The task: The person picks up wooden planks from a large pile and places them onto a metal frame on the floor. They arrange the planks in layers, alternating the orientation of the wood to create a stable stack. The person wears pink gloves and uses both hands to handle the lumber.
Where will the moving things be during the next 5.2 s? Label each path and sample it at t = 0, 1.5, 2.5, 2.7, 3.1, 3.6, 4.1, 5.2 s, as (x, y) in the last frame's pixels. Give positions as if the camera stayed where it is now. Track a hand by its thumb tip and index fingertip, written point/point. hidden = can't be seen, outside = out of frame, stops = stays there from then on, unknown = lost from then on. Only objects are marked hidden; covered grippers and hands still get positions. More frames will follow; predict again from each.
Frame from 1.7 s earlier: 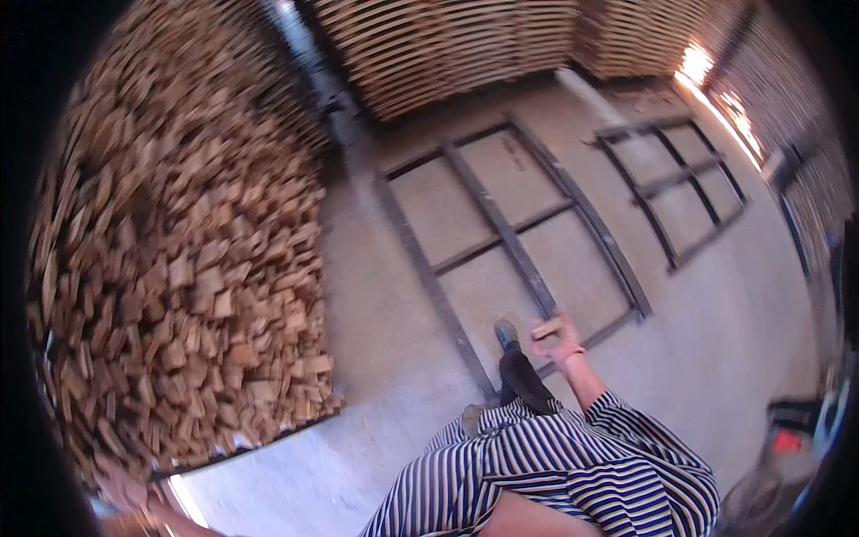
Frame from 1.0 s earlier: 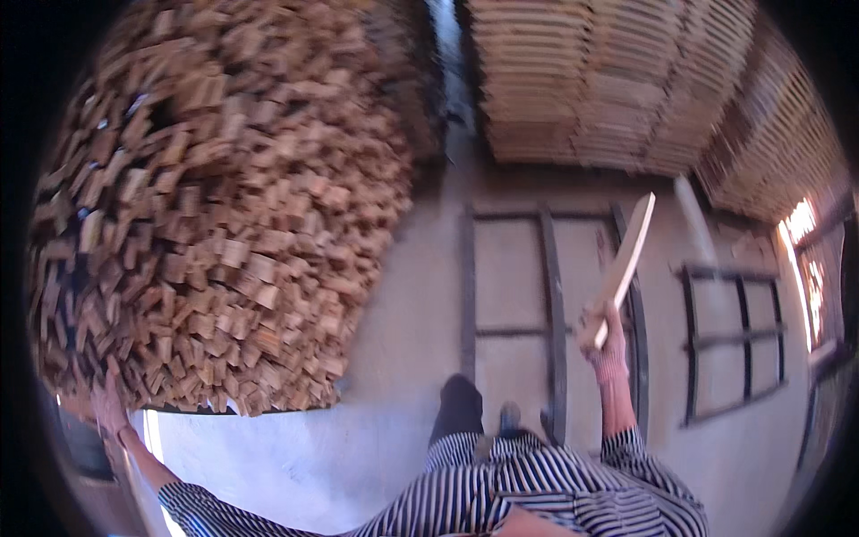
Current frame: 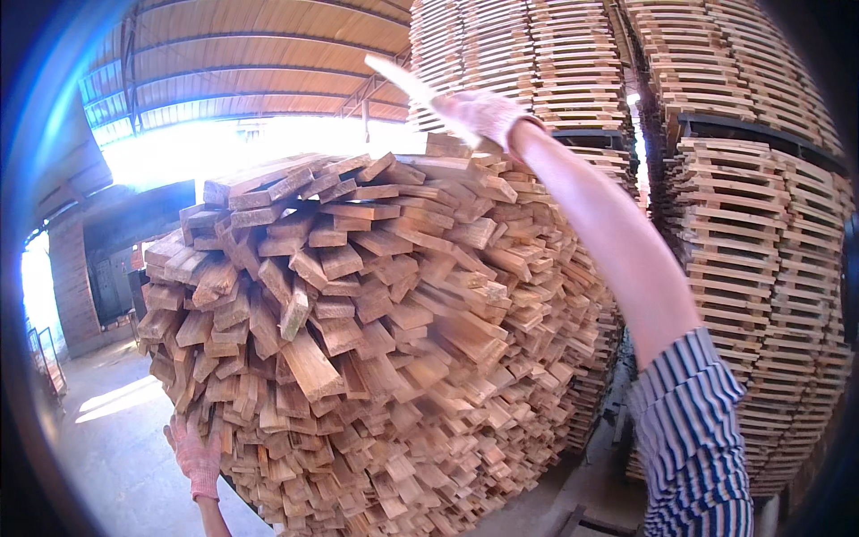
small stack of wooden planks: (432, 101) (559, 252) (311, 401) (346, 383) (471, 417) (550, 467) (624, 475) (629, 533)
small stack of wooden planks: hidden hidden (428, 159) (494, 189) (518, 396) (576, 447) (639, 470) (641, 530)
left hand: (215, 440)/(191, 415) (572, 242)/(566, 248) (363, 426)/(352, 399) (395, 396)/(387, 377) (488, 426)/(483, 414) (553, 479)/(538, 467) (631, 516)/(617, 511) (645, 516)/(635, 517)
right hand: (427, 113)/(448, 121) (612, 353)/(629, 269) (439, 173)/(443, 161) (554, 208)/(530, 210) (605, 475)/(591, 432) (638, 533)/(633, 486) (669, 516)/(675, 481) (632, 529)/(634, 519)

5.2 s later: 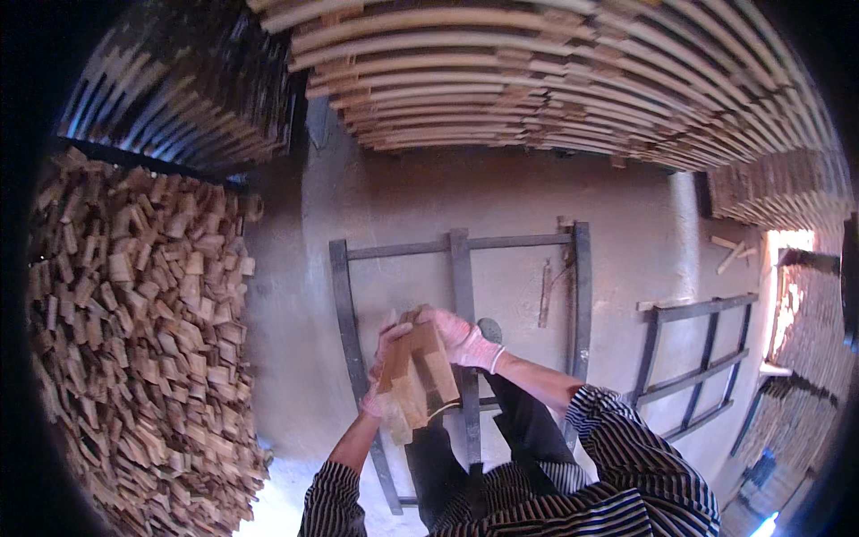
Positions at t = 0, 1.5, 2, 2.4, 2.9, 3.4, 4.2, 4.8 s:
small stack of wooden planks: (403, 389) (396, 255) (402, 254) (394, 253) (395, 253) (406, 251) (389, 247) (389, 247)
small stack of wooden planks: (432, 365) (527, 240) (533, 242) (523, 237) (527, 236) (537, 246) (526, 239) (526, 239)
left hand: (420, 354)/(412, 321) (401, 267)/(397, 248) (395, 263)/(399, 243) (393, 262)/(395, 241) (395, 263)/(395, 244) (411, 261)/(409, 237) (418, 477)/(386, 466) (429, 487)/(404, 481)
right hand: (418, 350)/(414, 321) (529, 241)/(524, 231) (533, 248)/(527, 237) (531, 248)/(523, 228) (534, 244)/(528, 229) (537, 251)/(535, 235) (549, 350)/(564, 315) (561, 352)/(582, 320)

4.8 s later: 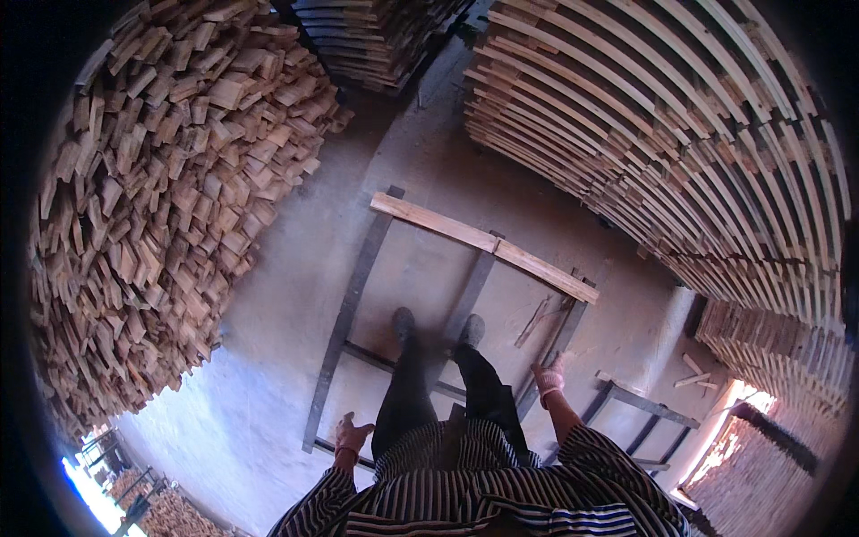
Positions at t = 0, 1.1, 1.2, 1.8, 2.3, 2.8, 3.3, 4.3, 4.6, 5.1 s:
left hand: (373, 429)/(351, 416) (459, 483)/(444, 481) (459, 477)/(445, 477) (430, 491)/(430, 489) (274, 455)/(264, 445) (302, 439)/(297, 424) (330, 454)/(323, 439) (320, 500)/(310, 484) (314, 492)/(304, 476) (319, 453)/(302, 440)
right hand: (533, 365)/(559, 349) (551, 325)/(559, 304) (543, 326)/(553, 299) (506, 323)/(522, 301) (472, 457)/(494, 452) (428, 492)/(447, 490) (472, 500)/(486, 499) (441, 520)/(451, 513) (427, 520)/(440, 515) (455, 489)/(474, 490)

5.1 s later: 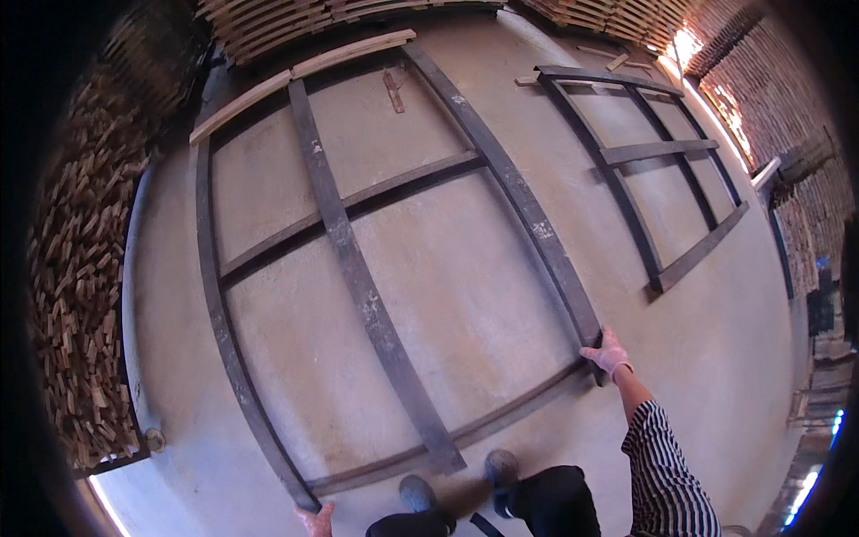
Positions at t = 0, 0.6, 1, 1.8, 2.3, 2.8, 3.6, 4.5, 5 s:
dark metal frame: (334, 215) (327, 216) (342, 215) (341, 217) (340, 236) stops
left hand: (334, 506)/(303, 504) (321, 502)/(301, 497) (321, 498)/(296, 498) (325, 496)/(302, 498) (336, 475)/(309, 448) outside unknown
right hand: (583, 351)/(607, 323) (579, 337)/(597, 319) (582, 342)/(594, 322) (590, 356)/(603, 330) (487, 351)/(512, 319) (648, 360)/(640, 368) outside unknown

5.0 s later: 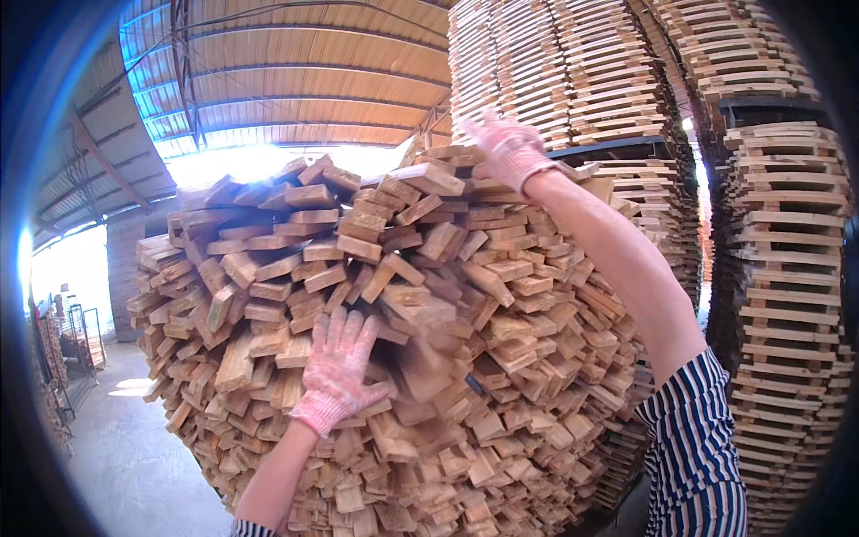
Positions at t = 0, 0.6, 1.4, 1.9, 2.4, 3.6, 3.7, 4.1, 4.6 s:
small stack of orange-tinted planks: hidden (441, 150) (597, 182) (574, 253) (513, 305) (425, 428) (468, 435) outside outside
small stack of pale planks: hidden hidden hidden hidden hidden (548, 264) (564, 327) (519, 531) outside
left hand: (389, 387)/(370, 318) (387, 381)/(369, 318) (489, 133)/(517, 149) (547, 265)/(527, 263) (494, 334)/(456, 309) (483, 472)/(479, 455) (493, 472)/(488, 451) outside outside
right hand: (484, 166)/(470, 121) (467, 163)/(455, 134) (585, 253)/(586, 179) (589, 295)/(569, 254) (558, 425)/(541, 326) (640, 396)/(610, 345) (629, 478)/(622, 411) outside outside

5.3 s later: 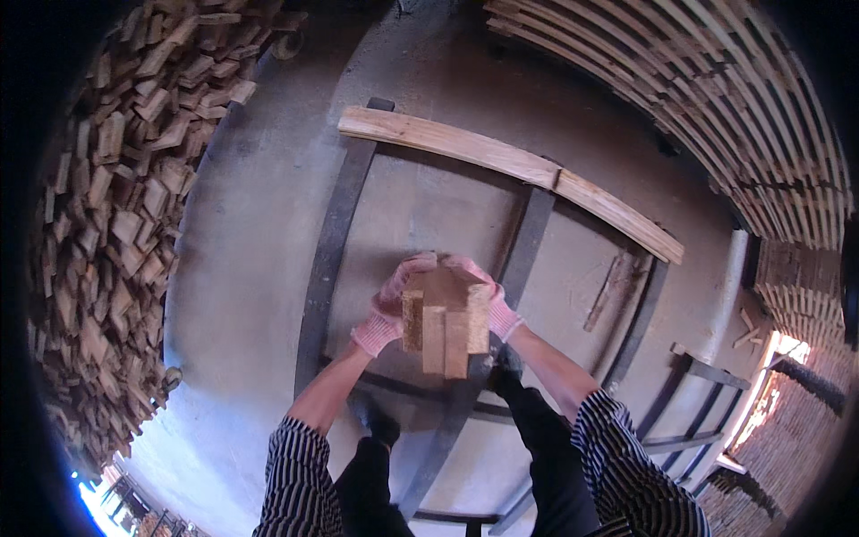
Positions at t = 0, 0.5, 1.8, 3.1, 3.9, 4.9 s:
small stack of orange-tinted planks: (427, 325) (417, 283) (406, 298) (196, 475) hidden hidden
small stack of pale planks: (467, 322) (523, 249) (569, 343) hidden hidden hidden
left hand: (428, 305)/(423, 266) (411, 320)/(396, 262) (416, 315)/(426, 287) unknown
right hand: (432, 303)/(439, 266) (546, 329)/(556, 268) (575, 342)/(571, 329) (210, 398)/(82, 141) unknown

